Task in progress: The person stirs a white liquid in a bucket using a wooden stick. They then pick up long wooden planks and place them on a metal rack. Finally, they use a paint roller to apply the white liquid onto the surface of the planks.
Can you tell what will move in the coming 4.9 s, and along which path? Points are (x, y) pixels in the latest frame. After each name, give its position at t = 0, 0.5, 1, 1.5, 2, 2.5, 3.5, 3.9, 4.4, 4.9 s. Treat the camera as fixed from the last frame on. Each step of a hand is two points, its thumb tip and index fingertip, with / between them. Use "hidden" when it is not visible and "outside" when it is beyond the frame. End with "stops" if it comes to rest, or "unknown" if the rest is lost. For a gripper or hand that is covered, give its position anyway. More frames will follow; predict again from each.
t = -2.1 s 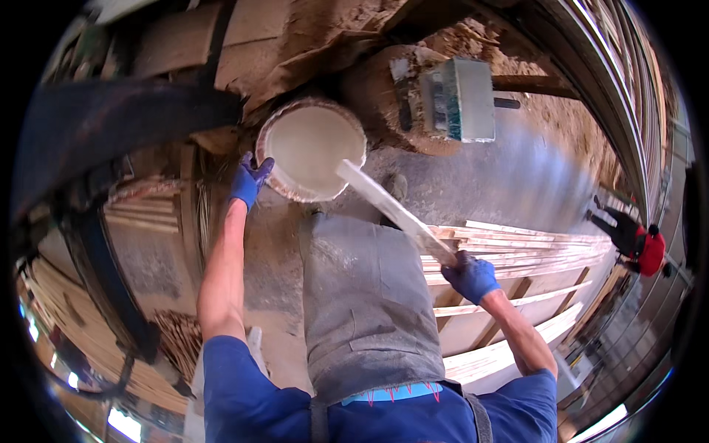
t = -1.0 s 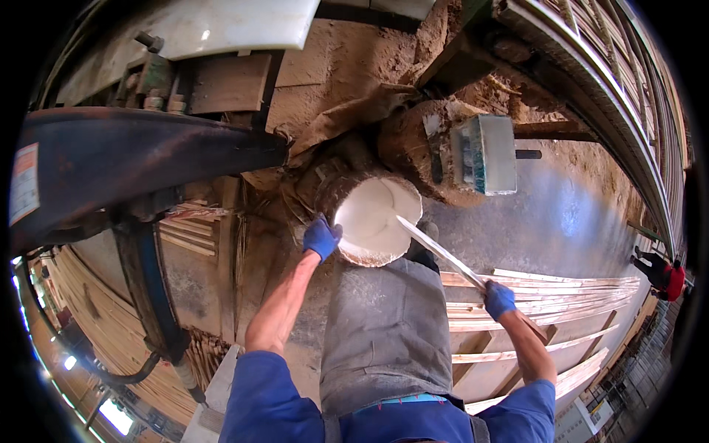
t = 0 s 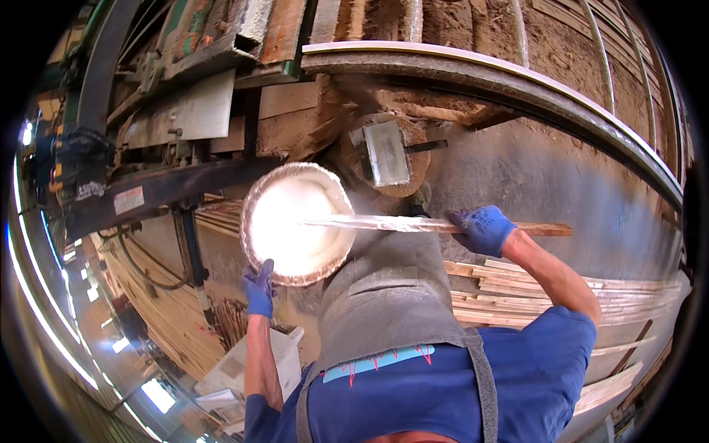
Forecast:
crusty white glue bucket: (297, 224) (328, 186) (325, 174) (321, 177) (322, 176) (322, 175) (324, 182) (325, 179) (320, 176) (320, 182)
wooden stirring stick: (432, 225) (370, 221) (372, 224) (375, 223) (375, 224) (376, 225) (434, 231) (462, 236) (455, 236) (423, 220)
left hand: (269, 261)/(263, 264) (290, 218)/(281, 226) (311, 195)/(288, 200) (318, 198)/(291, 205) (317, 199)/(292, 205) (311, 200)/(290, 204) (287, 210)/(277, 212) (285, 208)/(277, 214) (287, 216)/(279, 217) (294, 229)/(288, 237)
right hand: (459, 233)/(460, 224) (395, 236)/(394, 232) stops

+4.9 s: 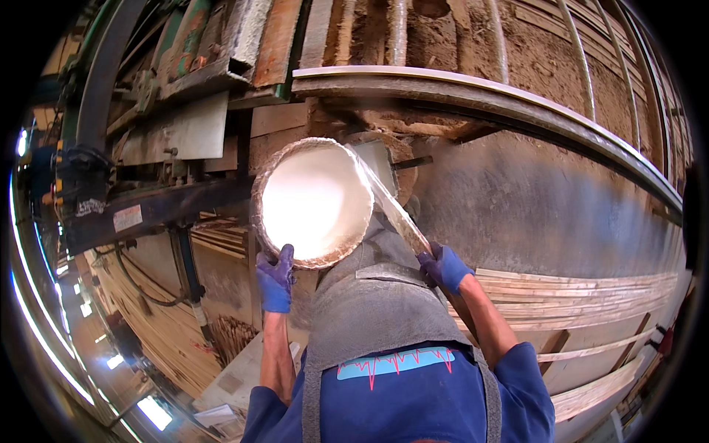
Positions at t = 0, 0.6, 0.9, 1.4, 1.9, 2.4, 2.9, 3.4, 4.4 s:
crusty white glue bucket: (314, 203) (298, 227) (297, 237) (307, 233) (326, 206) stops
wooden stirring stick: (412, 235) (386, 223) (364, 243) (354, 271) (268, 211) stops
small metal scraper: hidden hidden (351, 172) (351, 172) (354, 178) (364, 218) (343, 245) (344, 242) hidden
left hand: (289, 246)/(283, 254) (281, 263)/(279, 268) (277, 262)/(276, 267) (286, 249)/(287, 250) (295, 217)/(295, 210) (280, 289)/(283, 292) (277, 319)/(282, 320) (272, 306)/(279, 307) (293, 258)/(298, 260)
right hand: (421, 255)/(423, 260) (394, 252)/(395, 253) (373, 272)/(377, 270) (359, 296)/(368, 297) (336, 207)/(345, 203) (364, 229)/(370, 226) (341, 264)/(346, 262) (346, 255)/(349, 250) (340, 376)/(336, 374)

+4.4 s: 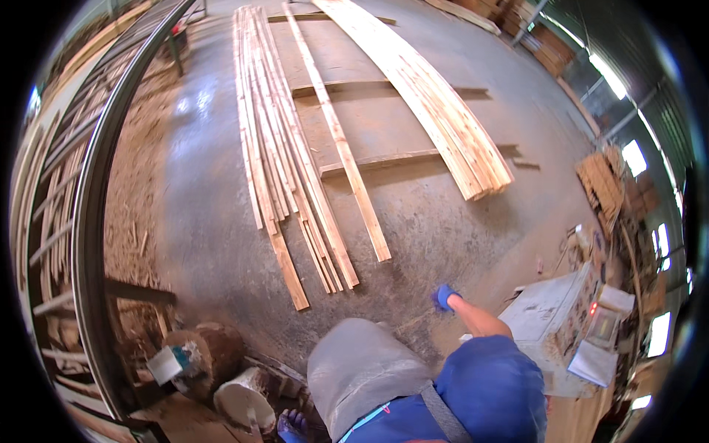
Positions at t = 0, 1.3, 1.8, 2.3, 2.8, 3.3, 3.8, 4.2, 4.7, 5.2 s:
long wooden plank: (332, 120) (341, 173) (345, 129) (310, 122) (308, 85) (275, 73) (167, 91) (105, 108) (76, 132) (37, 197)
left hand: (282, 419)/(287, 413) (358, 241)/(356, 249) (375, 245)/(377, 259) (406, 359)/(400, 369) (391, 316)/(394, 340) (295, 307)/(306, 323) (205, 375)/(215, 384) (142, 369)/(152, 378) (89, 378)/(81, 368) (34, 290)/(33, 291)
right hand: (422, 295)/(422, 301) (496, 306)/(497, 311) (476, 242)/(475, 246) (337, 129)/(329, 128) (295, 118)/(303, 123) (257, 123)/(271, 120) (151, 165)/(168, 154) (91, 176)/(104, 167) (57, 176)/(67, 172) (43, 193)/(47, 191)

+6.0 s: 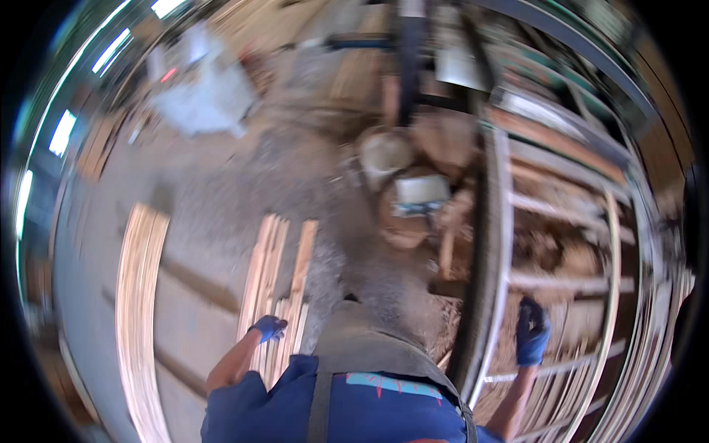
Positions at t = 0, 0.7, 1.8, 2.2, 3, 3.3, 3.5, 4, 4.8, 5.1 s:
bundle of long wooden planks: (127, 321) (127, 321) (127, 321) (127, 321) (146, 266) (148, 265) (150, 273) (147, 280) stops
left hand: (288, 319)/(286, 327) (240, 258)/(242, 257) (152, 251)/(158, 249) (152, 249)/(157, 246) (167, 246)/(169, 243) (173, 239)/(176, 240) (179, 247)/(181, 244) (161, 246)/(166, 242) (157, 224)/(161, 228) (156, 215)/(160, 219)
right hand: (528, 309)/(527, 302) (376, 178)/(383, 184) (172, 171)/(175, 172) (144, 196)/(146, 195) (164, 220)/(168, 220) (165, 221)/(168, 220) (166, 224)/(170, 223) (165, 211)/(170, 209) (138, 186)/(139, 183) (132, 202)/(133, 204)

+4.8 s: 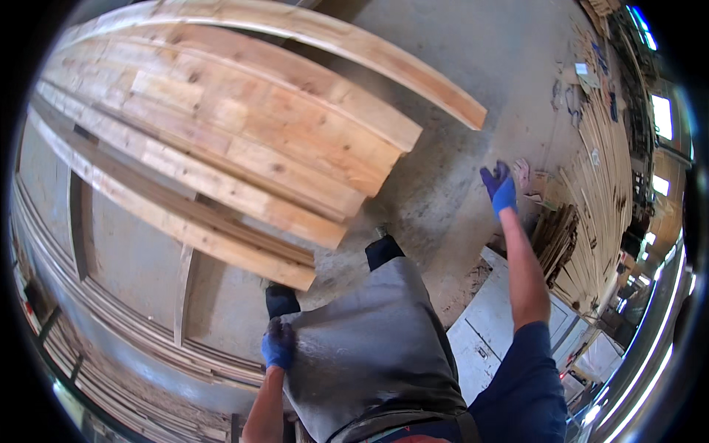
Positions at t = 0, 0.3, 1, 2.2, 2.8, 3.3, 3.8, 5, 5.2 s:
bundle of long wooden planks: (166, 216) (166, 216) (166, 216) (210, 215) (129, 284) (126, 362) (133, 381) (151, 426) (155, 434)
long wooden plank with reddish end: (321, 31) (322, 40) (227, 177) (221, 184) hidden hidden hidden hidden hidden
left hand: (289, 321)/(280, 315) (314, 321)/(304, 319) (335, 323)/(323, 305) (293, 282)/(296, 276) (208, 368)/(216, 347) (238, 432)/(245, 419) outside outside outside
right hand: (484, 164)/(493, 158) (458, 87)/(453, 82) (338, 284)/(351, 274) (285, 235)/(293, 243) (257, 366)/(261, 365) (175, 385)/(192, 383) (149, 406)/(158, 405) outside outside

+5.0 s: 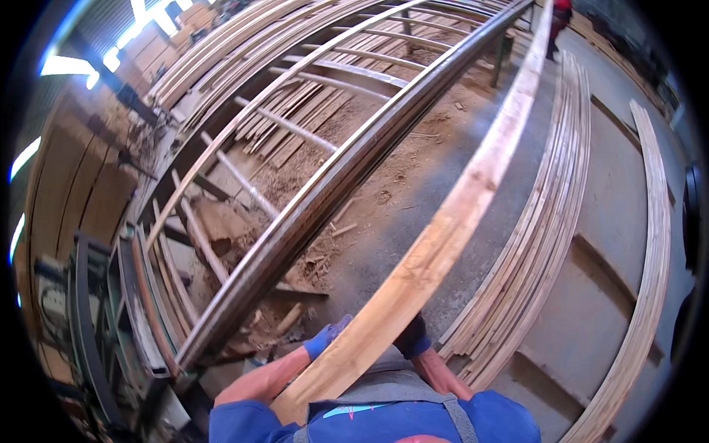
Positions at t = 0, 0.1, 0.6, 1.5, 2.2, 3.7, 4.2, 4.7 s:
bundle of long wooden planks: (460, 216) (435, 197) (348, 121) (225, 209) (231, 203) (350, 100) stops
left hand: (357, 332)/(364, 333) (322, 316)/(333, 317) (231, 226)/(244, 243) (235, 207)/(233, 218) (238, 209)/(237, 219) (232, 220)/(238, 222) stops
right hand: (395, 319)/(394, 302) (354, 314)/(362, 290) (282, 224)/(277, 221) (263, 161)/(251, 153) (246, 158)/(253, 155) (254, 182)/(271, 183) (258, 186)/(272, 189) (262, 186)/(273, 187)

